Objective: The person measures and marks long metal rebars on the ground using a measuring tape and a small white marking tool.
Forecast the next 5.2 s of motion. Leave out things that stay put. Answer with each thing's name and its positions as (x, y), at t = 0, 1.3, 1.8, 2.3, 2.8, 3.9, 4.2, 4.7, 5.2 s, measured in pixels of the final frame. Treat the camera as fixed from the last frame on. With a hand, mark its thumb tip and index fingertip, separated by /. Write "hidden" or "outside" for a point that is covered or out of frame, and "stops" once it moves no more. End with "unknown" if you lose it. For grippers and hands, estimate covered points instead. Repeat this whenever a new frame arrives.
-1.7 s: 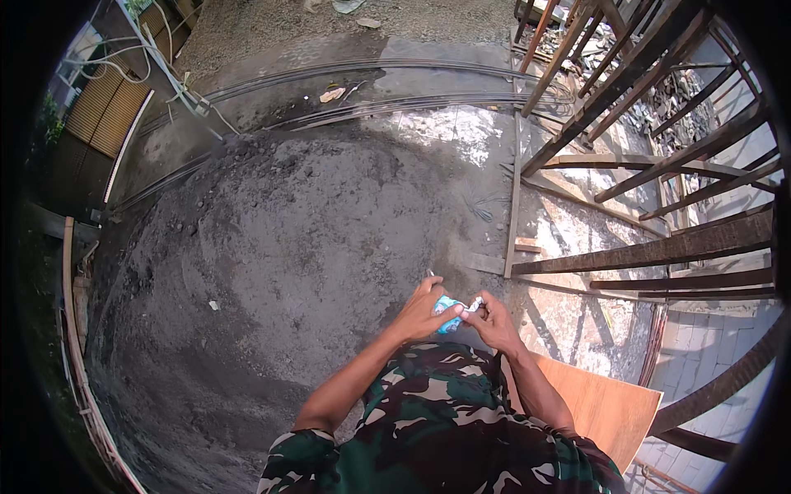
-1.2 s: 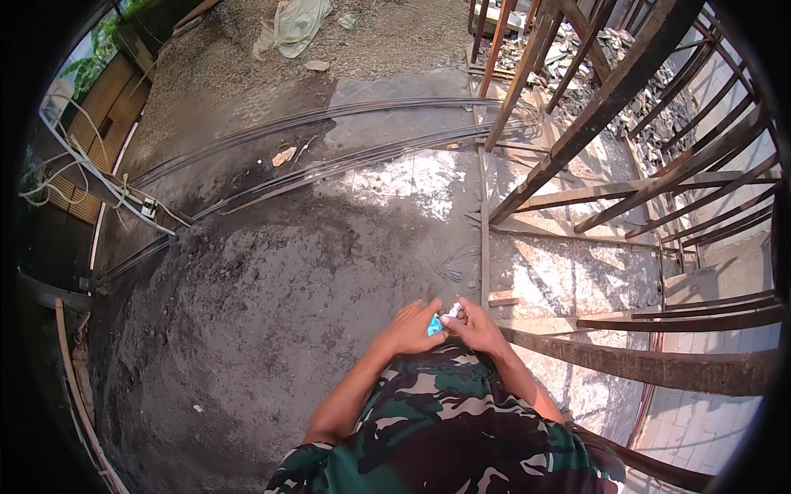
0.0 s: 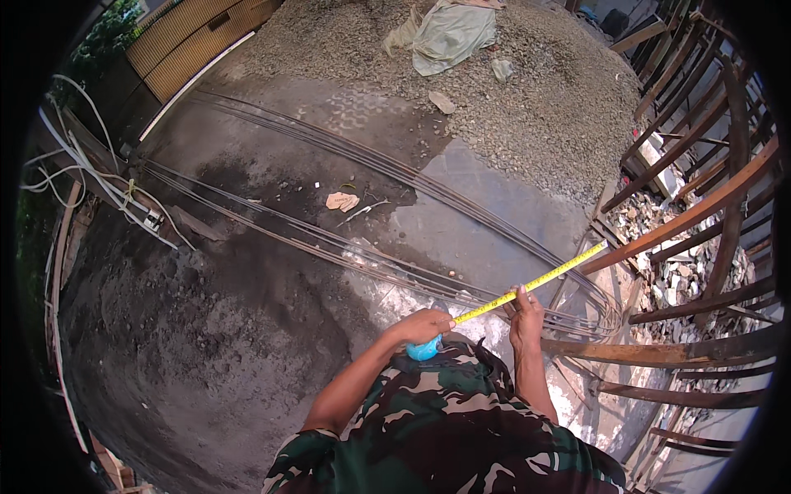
blue tape measure with yellow blade: (424, 348) (366, 196) (385, 148) (352, 107) (375, 74) (325, 73) (315, 72) (267, 70) (264, 81)
small white marking tool: (529, 296) hidden hidden hidden hidden (279, 68) hidden hidden hidden
left hand: (453, 326)/(441, 334) (352, 180)/(357, 182) (372, 144)/(376, 144) (338, 104)/(342, 103) (366, 80)/(370, 80) (316, 81)/(318, 78) (306, 79)/(309, 77) (259, 75)/(262, 74) (259, 82)/(261, 84)
right hand: (521, 286)/(513, 289) (490, 180)/(491, 185) (423, 66)/(426, 68) (382, 59)/(384, 60) (313, 60)/(314, 61) (279, 69)/(280, 70) (291, 60)/(293, 61) (281, 50)/(284, 51) (298, 55)/(301, 56)

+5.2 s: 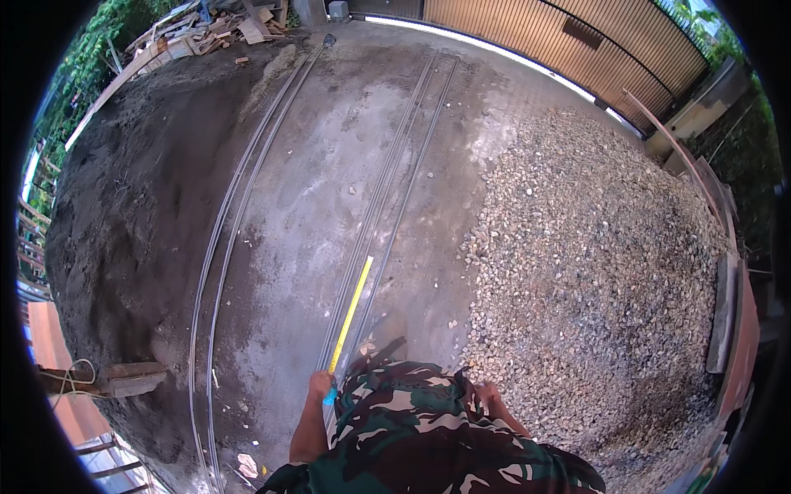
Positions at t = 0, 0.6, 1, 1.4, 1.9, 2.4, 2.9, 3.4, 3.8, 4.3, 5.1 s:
blue tape measure with yellow blade: (330, 395) (339, 283) (390, 192) (438, 161) (457, 92) (472, 61) (462, 66) (453, 61) (456, 62) (454, 61) (451, 96)
small white marking tool: hidden hidden hidden hidden (503, 66) (479, 58) (441, 72) hidden hidden hidden (460, 75)
long steel rebar: (338, 398) (338, 398) (338, 398) (338, 398) (338, 398) (338, 398) (338, 398) (415, 153) (423, 139) (428, 116) (368, 372)
left hand: (328, 381)/(328, 384) (343, 266)/(342, 271) (388, 179)/(389, 185) (433, 150)/(436, 155) (451, 86)/(454, 88) (461, 61)/(464, 61) (452, 65)/(455, 66) (444, 56)/(446, 59) (448, 56)/(448, 59) (447, 55)/(448, 59) (450, 98)/(451, 101)
right hand: (467, 384)/(472, 382) (481, 256)/(481, 261) (513, 219)/(516, 224) (524, 113)/(525, 118) (497, 66)/(498, 70) (478, 59)/(478, 60) (442, 71)/(440, 71) (444, 87)/(441, 87) (444, 84)/(441, 85) (454, 87)/(452, 88) (460, 74)/(459, 77)

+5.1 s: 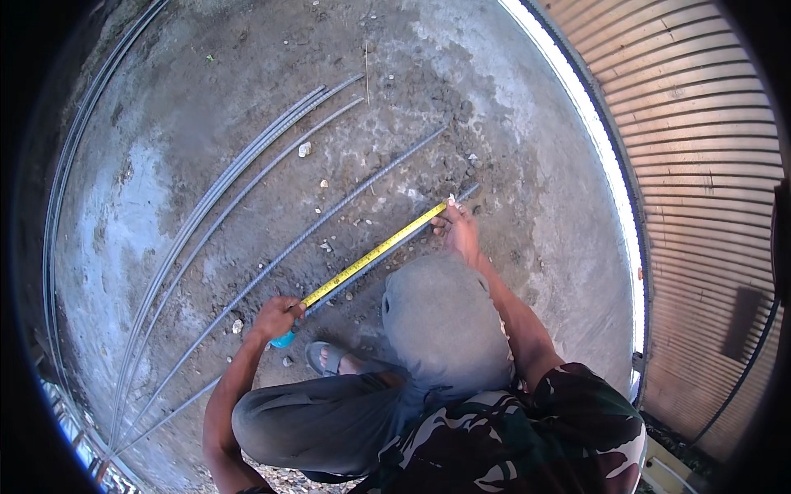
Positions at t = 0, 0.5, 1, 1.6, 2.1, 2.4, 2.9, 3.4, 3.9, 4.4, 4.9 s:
blue tape measure with yellow blade: (283, 336) (316, 334) (305, 344) (241, 389) (203, 491) outside outside outside hidden outside outside
small white marking tool: (452, 201) (487, 192) (481, 189) (484, 253) (562, 340) outside hidden hidden hidden hidden hidden
left hand: (301, 309)/(299, 318) (334, 318)/(325, 312) (319, 326)/(314, 324) (248, 397)/(240, 377) outside/(201, 480) outside unknown
right hand: (452, 201)/(445, 204) (483, 189)/(483, 192) (478, 185)/(477, 191) (469, 249)/(470, 254) (542, 353)/(541, 340) outside outside outside (351, 485)/(328, 488) outside/(220, 492) (239, 493)/(232, 487)

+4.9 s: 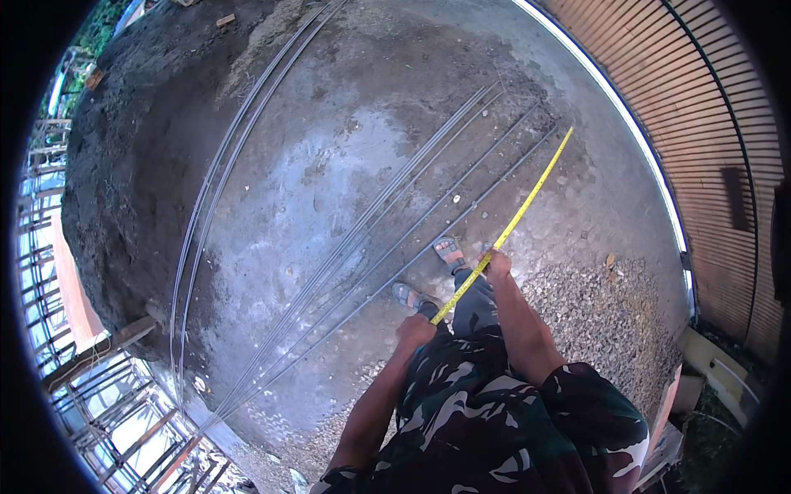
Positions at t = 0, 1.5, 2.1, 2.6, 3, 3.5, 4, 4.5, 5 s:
blue tape measure with yellow blade: (429, 325) (438, 318) (440, 321) (442, 319) (440, 320) (439, 322) (409, 331) (374, 353) (334, 374)
left hand: (430, 326)/(423, 323) (454, 315)/(438, 314) (453, 318)/(438, 317) (456, 316)/(440, 316) (455, 316)/(439, 316) (452, 320)/(437, 316) (418, 333)/(412, 330) (378, 358)/(375, 352) (326, 393)/(320, 383)
right hand: (491, 246)/(484, 247) (490, 240)/(483, 243) (488, 242)/(481, 245) (489, 241)/(481, 246) (488, 242)/(480, 246) (490, 242)/(483, 243) (477, 246)/(471, 248) (454, 263)/(450, 263) (407, 295)/(407, 293)

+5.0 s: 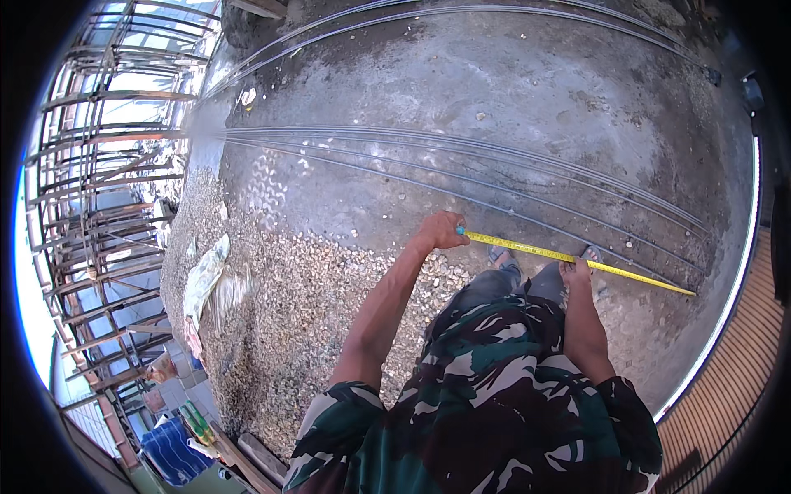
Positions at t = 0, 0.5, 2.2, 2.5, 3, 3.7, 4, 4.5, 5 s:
blue tape measure with yellow blade: (460, 230) (414, 207) (346, 164) (349, 164) (345, 166) (325, 161) (320, 161) (309, 161) (293, 156)
left hand: (465, 242)/(460, 225) (398, 214)/(396, 199) (347, 166)/(354, 164) (349, 167)/(356, 165) (345, 169)/(350, 168) (324, 164)/(329, 161) (320, 164)/(325, 162) (308, 164)/(312, 161) (293, 158)/(297, 156)
right hand: (576, 256)/(573, 254) (556, 230)/(546, 229) (380, 226)/(381, 230) (389, 222)/(391, 226) (396, 225)/(402, 229) (404, 219)/(408, 221) (378, 213)/(382, 213) (326, 205)/(326, 205) (320, 192)/(319, 192)

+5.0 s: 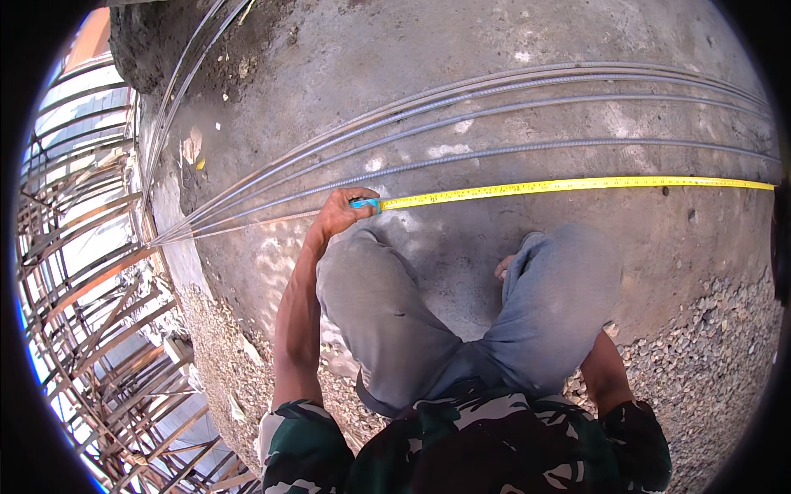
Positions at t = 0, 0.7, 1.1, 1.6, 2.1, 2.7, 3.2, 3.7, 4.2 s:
blue tape measure with yellow blade: (365, 204) (343, 204) (334, 208) (339, 211) stops
small white marking tool: hidden hidden hidden (395, 201) (372, 197) stops
left hand: (372, 211)/(375, 197) (348, 209)/(354, 199) (341, 219)/(343, 204) (340, 217)/(344, 203) (344, 220)/(348, 207) stops
right hand: (508, 274)/(501, 273) (515, 275)/(515, 269) (409, 287)/(406, 283) (392, 206)/(394, 197) (373, 199)/(370, 192) stops

